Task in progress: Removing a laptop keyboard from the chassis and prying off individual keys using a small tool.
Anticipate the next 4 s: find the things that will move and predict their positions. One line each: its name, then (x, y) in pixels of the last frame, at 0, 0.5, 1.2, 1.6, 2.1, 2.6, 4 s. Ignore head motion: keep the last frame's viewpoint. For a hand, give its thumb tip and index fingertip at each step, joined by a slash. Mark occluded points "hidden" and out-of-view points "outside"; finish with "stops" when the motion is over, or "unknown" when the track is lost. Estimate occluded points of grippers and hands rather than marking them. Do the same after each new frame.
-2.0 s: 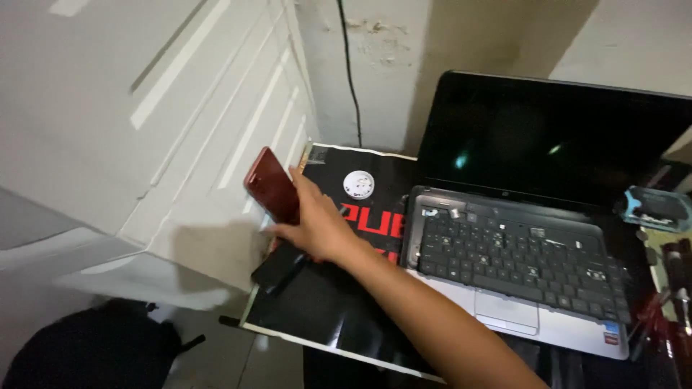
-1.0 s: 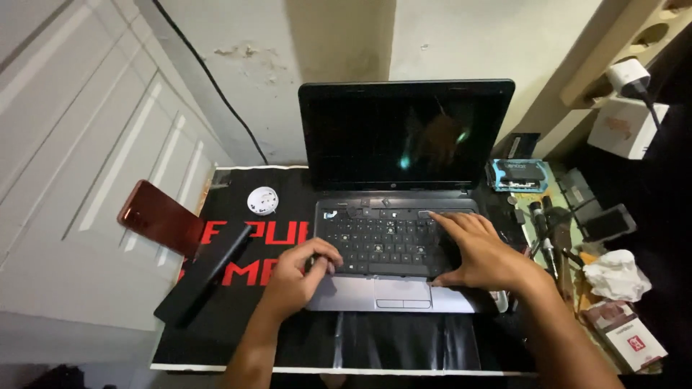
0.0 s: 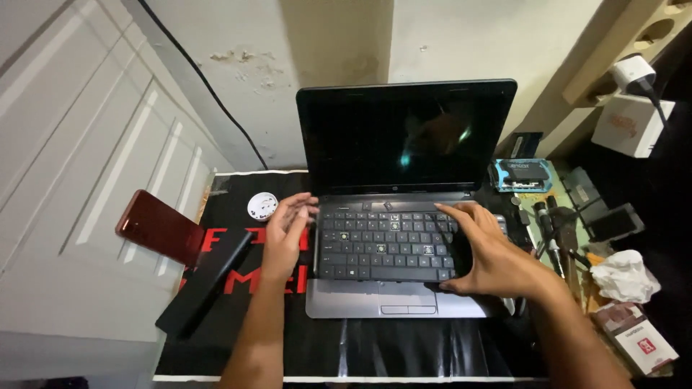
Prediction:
black laptop keyboard: (398, 245) (383, 237) (373, 230) (376, 228) (384, 229) (337, 182) (353, 209)
left hand: (306, 211)/(309, 196) (315, 214)/(325, 215) (297, 211)/(307, 208) (288, 212)/(302, 209) (278, 210)/(311, 197) (254, 208)/(266, 187) (253, 213)/(271, 191)
right hand: (448, 296)/(439, 210) (424, 281)/(419, 202) (477, 195)/(473, 176) (465, 201)/(464, 186) (475, 203)/(473, 190) (446, 214)/(444, 204) (435, 224)/(438, 211)

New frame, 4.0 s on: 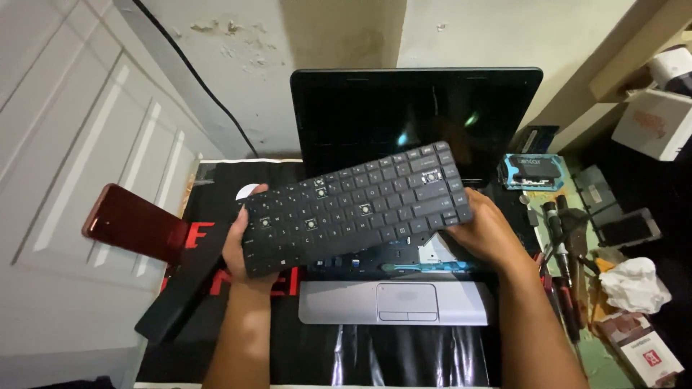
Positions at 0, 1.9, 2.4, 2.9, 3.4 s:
black laptop keyboard: (353, 207) (383, 215) (386, 213) (380, 210) (386, 216)
right hand: (441, 225)/(444, 210) (479, 179)/(464, 190) (480, 182)/(467, 190) (475, 181)/(465, 196) (477, 182)/(462, 195)

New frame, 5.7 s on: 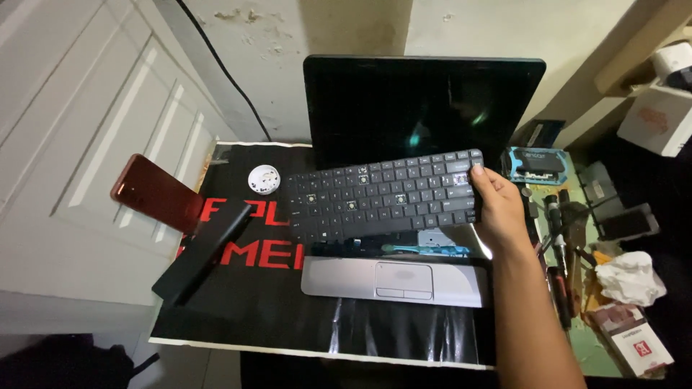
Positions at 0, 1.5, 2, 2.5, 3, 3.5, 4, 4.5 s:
black laptop keyboard: (384, 196) (385, 198) (388, 197) (391, 191) (402, 178) (405, 179) stops
right hand: (476, 167)/(461, 177) (477, 169)/(464, 177) (482, 169)/(470, 179) (489, 166)/(475, 179) (509, 159)/(493, 166) (511, 160)/(496, 168) (503, 163)/(491, 170) (487, 159)/(477, 168)

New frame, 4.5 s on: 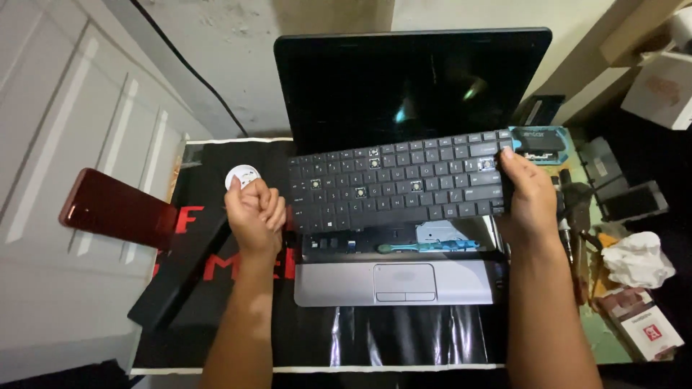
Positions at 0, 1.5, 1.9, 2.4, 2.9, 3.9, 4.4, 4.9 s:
black laptop keyboard: (399, 182) (395, 175) (384, 177) (379, 164) (343, 176) (282, 164) (296, 165) (312, 172)
left hand: (228, 178)/(258, 209) (350, 238)/(363, 227) (340, 213)/(361, 221) (352, 222)/(350, 223) (302, 204)/(322, 214) (226, 182)/(250, 175) (250, 187)/(251, 160) (262, 190)/(279, 170)
right hand: (491, 149)/(479, 159) (516, 151)/(497, 156) (498, 156)/(480, 163) (501, 150)/(477, 158) (478, 162)/(442, 169) (402, 203)/(401, 190) (398, 197)/(399, 192) (438, 184)/(440, 176)

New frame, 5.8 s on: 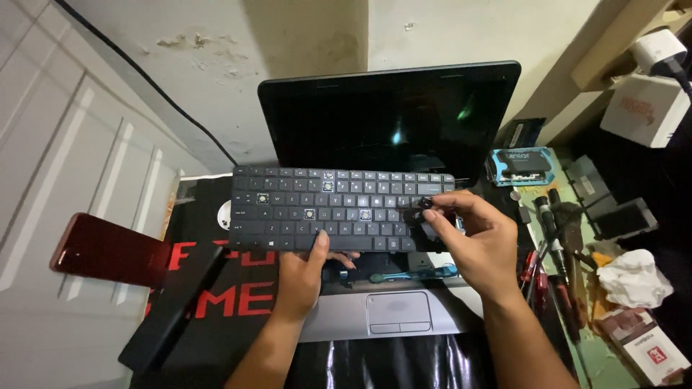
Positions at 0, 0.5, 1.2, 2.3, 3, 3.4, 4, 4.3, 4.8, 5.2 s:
black laptop keyboard: (343, 211) (353, 213) (365, 221) (372, 224) (383, 205) (385, 209) (381, 212) stops
small black keycap: (426, 203) (424, 207) (402, 223) (379, 182) (396, 163) (391, 171) (382, 177) (379, 175) stops
left hand: (324, 240)/(329, 219) (332, 244)/(334, 225) (358, 249)/(368, 265) (369, 258)/(371, 269) (379, 234)/(385, 230) (379, 239)/(386, 239) (380, 241)/(387, 248) stops
right hand: (424, 215)/(434, 199) (426, 216)/(433, 203) (411, 226)/(413, 221) (389, 194)/(389, 189) (400, 171)/(401, 166) (396, 175)/(397, 169) (388, 178)/(387, 175) (384, 177)/(386, 171) (382, 178)/(381, 164) (381, 178)/(375, 163)

